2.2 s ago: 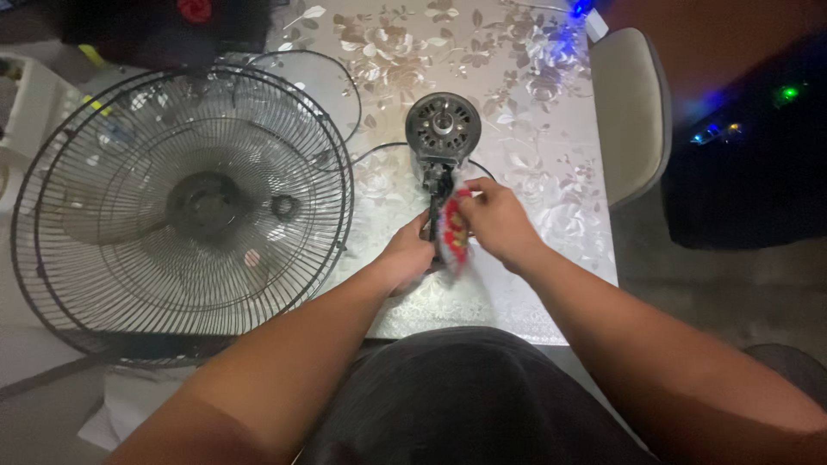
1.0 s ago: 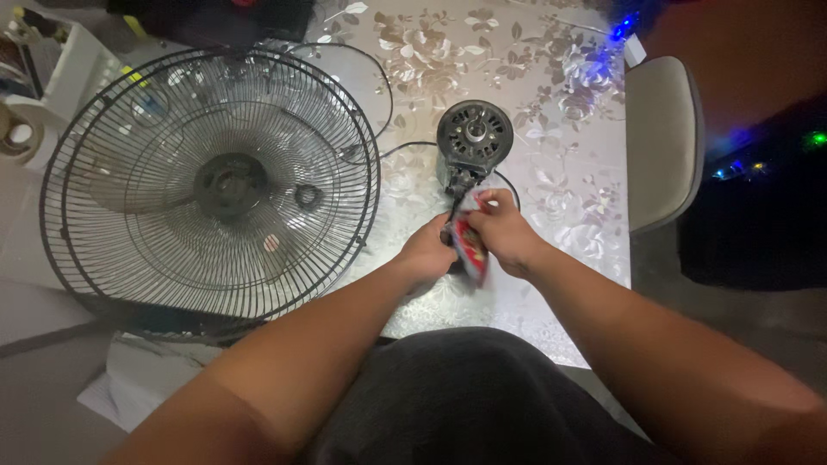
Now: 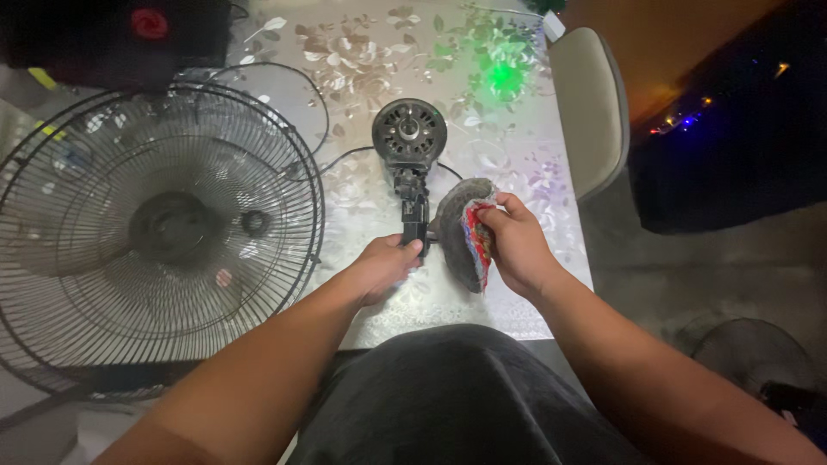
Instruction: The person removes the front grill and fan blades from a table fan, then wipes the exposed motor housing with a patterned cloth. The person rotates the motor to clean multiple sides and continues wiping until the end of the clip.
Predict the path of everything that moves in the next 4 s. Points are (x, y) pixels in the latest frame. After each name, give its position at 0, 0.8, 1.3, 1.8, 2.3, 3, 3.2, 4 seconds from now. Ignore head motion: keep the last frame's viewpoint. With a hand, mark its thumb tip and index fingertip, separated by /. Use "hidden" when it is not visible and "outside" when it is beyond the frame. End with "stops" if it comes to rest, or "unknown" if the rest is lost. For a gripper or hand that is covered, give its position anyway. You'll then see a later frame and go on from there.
red floral cloth with grey back: (467, 232) (429, 251) (376, 200) (376, 201) (388, 174) (370, 180) (391, 186) (375, 215)
left hand: (419, 243)/(420, 247) (402, 221)/(422, 224) (364, 191)/(352, 182) (376, 188)/(369, 191) (418, 191)/(375, 178) (382, 171)/(375, 180) (398, 188)/(399, 189) (369, 186)/(382, 199)
right hand: (484, 211)/(483, 200) (445, 217)/(435, 222) (452, 209)/(443, 209) (460, 200)/(452, 197) (442, 161)/(434, 140) (440, 175)/(421, 137) stops

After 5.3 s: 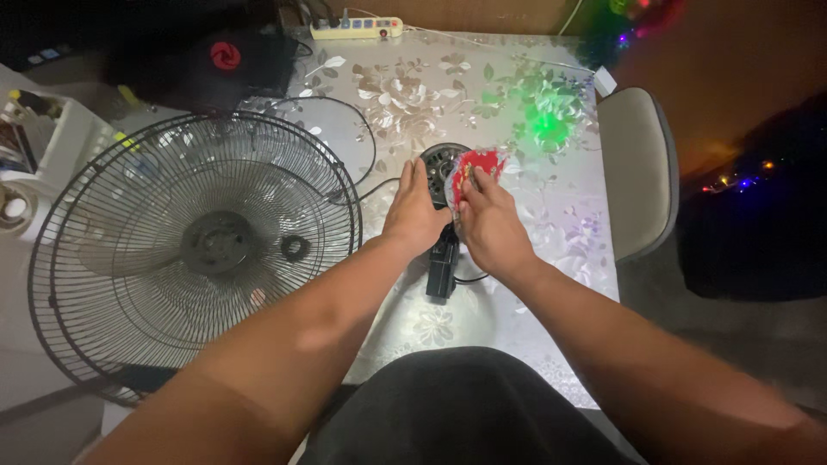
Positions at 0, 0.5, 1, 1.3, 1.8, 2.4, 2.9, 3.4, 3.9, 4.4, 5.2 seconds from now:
black fan motor housing with neck: (443, 183) (441, 187) (455, 187) (472, 194) (472, 227) (474, 237) (469, 231) stops
red floral cloth with grey back: (476, 177) (470, 174) (481, 200) (507, 230) (504, 244) (482, 212) (493, 222) (502, 237) (473, 187) (486, 195) (493, 194)
left hand: (447, 213)/(412, 158) (454, 218)/(413, 165) (459, 230)/(431, 152) (474, 233)/(441, 153) (484, 274)/(447, 184) (477, 278)/(451, 187) (477, 276)/(451, 187) stops
right hand: (464, 205)/(464, 183) (471, 186)/(465, 155) (480, 211)/(481, 192) (521, 231)/(523, 208) (510, 241)/(515, 221) (495, 208)/(469, 194) (512, 216)/(495, 199) (521, 241)/(505, 213) (493, 225)/(471, 202) (495, 226)/(489, 212) (490, 213)/(488, 203)

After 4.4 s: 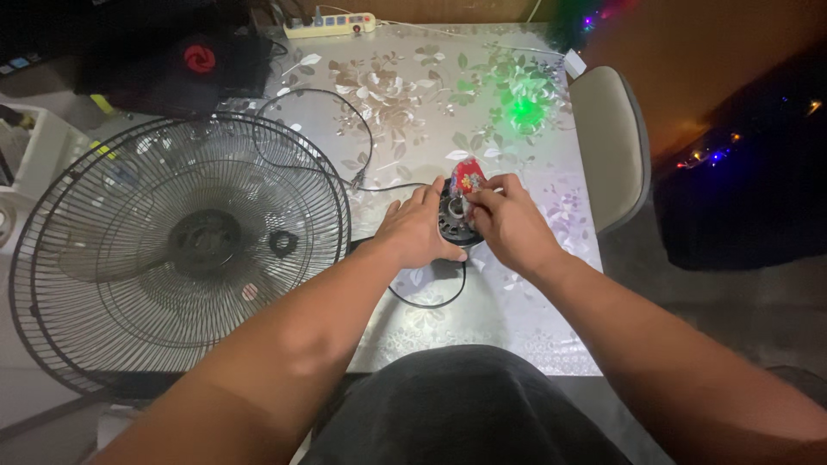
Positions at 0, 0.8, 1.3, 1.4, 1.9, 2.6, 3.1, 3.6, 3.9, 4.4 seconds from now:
red floral cloth with grey back: (468, 182) (475, 181) (492, 208) (496, 208) (483, 182) (495, 226) (486, 208) (486, 226) (489, 260) (432, 266)
left hand: (464, 263)/(434, 175) (466, 260)/(433, 174) (466, 258)/(434, 173) (466, 257)/(434, 173) (466, 258)/(435, 173) (467, 257)/(436, 172) (467, 256)/(433, 174) (468, 258)/(433, 171) (463, 245)/(444, 182) (426, 244)/(411, 236)
right hand: (478, 213)/(472, 199) (473, 200)/(471, 190) (487, 186)/(485, 179) (493, 191)/(490, 184) (476, 210)/(467, 193) (503, 204)/(503, 201) (477, 211)/(472, 203) (489, 202)/(490, 203) (505, 222)/(502, 232) (492, 212)/(488, 212)

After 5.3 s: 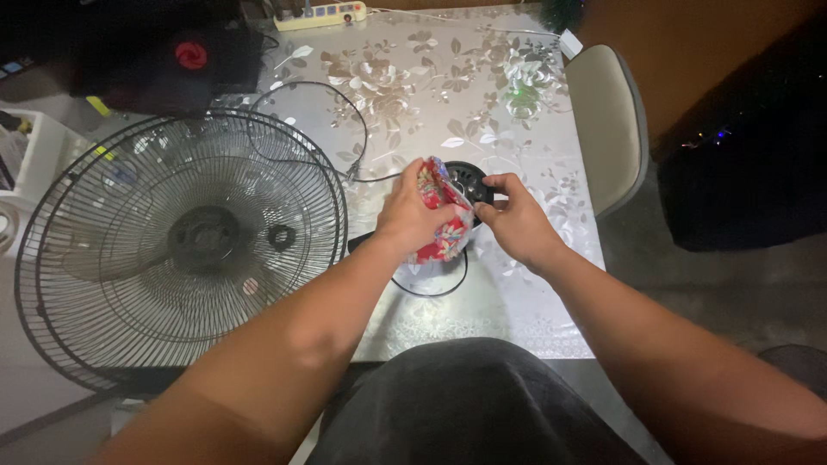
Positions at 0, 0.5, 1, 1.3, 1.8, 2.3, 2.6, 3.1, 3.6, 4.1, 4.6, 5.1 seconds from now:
black fan motor housing with neck: (467, 194) (463, 196) (461, 199) (460, 201) (449, 205) (460, 202) (463, 199) (462, 200) (457, 201) (452, 204) (452, 203) (465, 201)
red floral cloth with grey back: (442, 214) (430, 225) (444, 224) (428, 224) (411, 240) (431, 227) (434, 226) (428, 228) (425, 230) (435, 244) (422, 243) (438, 230)
left hand: (459, 213)/(418, 160) (446, 209)/(431, 166) (437, 198)/(435, 182) (423, 191)/(420, 180) (406, 216)/(407, 196) (426, 201)/(424, 184) (427, 194)/(419, 184) (423, 199)/(418, 191) (421, 198)/(421, 197) (425, 232)/(423, 212) (417, 220)/(414, 208) (437, 212)/(435, 196)

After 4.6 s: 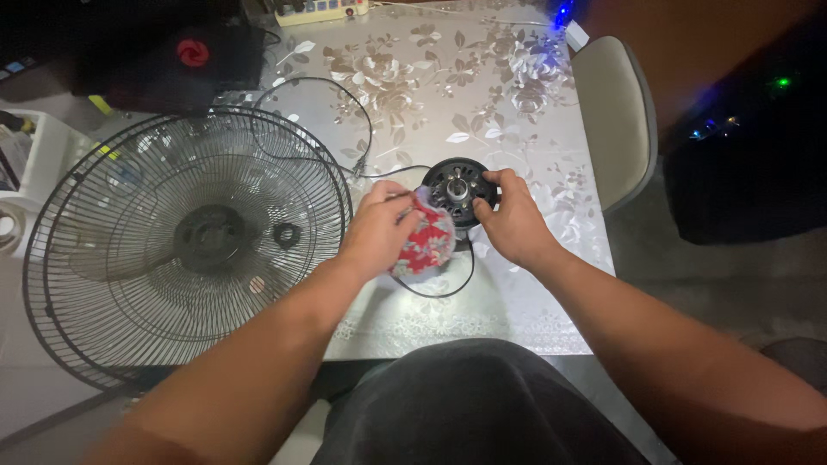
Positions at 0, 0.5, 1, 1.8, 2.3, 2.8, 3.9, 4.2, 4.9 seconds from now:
black fan motor housing with neck: (455, 198) (468, 195) (464, 193) (453, 197) (453, 196) (463, 176) (451, 198) stops
red floral cloth with grey back: (425, 238) (441, 225) (438, 224) (431, 236) (432, 234) (445, 232) (483, 186) (480, 182) (480, 210)
left hand: (419, 215)/(416, 203) (440, 206)/(438, 190) (436, 198)/(436, 189) (425, 229)/(426, 215) (430, 235)/(435, 217) (424, 195)/(443, 190) (461, 234)/(423, 167) stops
right hand: (476, 203)/(490, 177) (477, 203)/(491, 176) (474, 203)/(486, 178) (473, 201)/(486, 177) (475, 201)/(487, 176) (482, 222)/(482, 185) (476, 221)/(471, 204) (472, 221)/(463, 202) (486, 220)/(478, 208)

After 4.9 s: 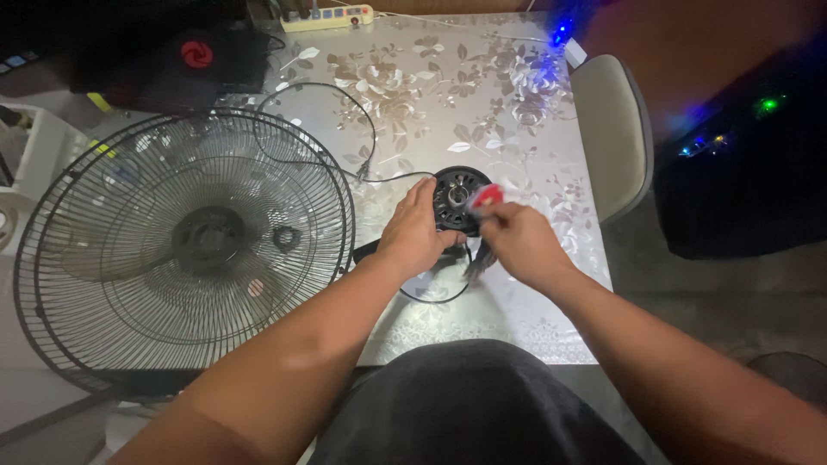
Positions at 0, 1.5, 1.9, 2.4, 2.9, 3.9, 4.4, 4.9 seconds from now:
black fan motor housing with neck: (455, 207) (437, 199) (447, 207) (451, 210) (445, 199) (450, 208) stops
red floral cloth with grey back: (483, 220) (460, 221) (473, 224) (480, 209) (475, 190) (481, 218) (482, 239) (481, 283)
left hand: (463, 243)/(426, 179) (437, 238)/(427, 179) (446, 240)/(426, 180) (456, 245)/(424, 183) (445, 234)/(417, 179) (439, 250)/(405, 196) (435, 250)/(424, 236) (437, 265)/(437, 250)
right hand: (490, 229)/(481, 217) (450, 166)/(448, 175) (475, 175)/(471, 185) (477, 218)/(482, 199) (476, 176)/(472, 169) (472, 238)/(472, 225) (490, 237)/(489, 232) (477, 246)/(472, 252)

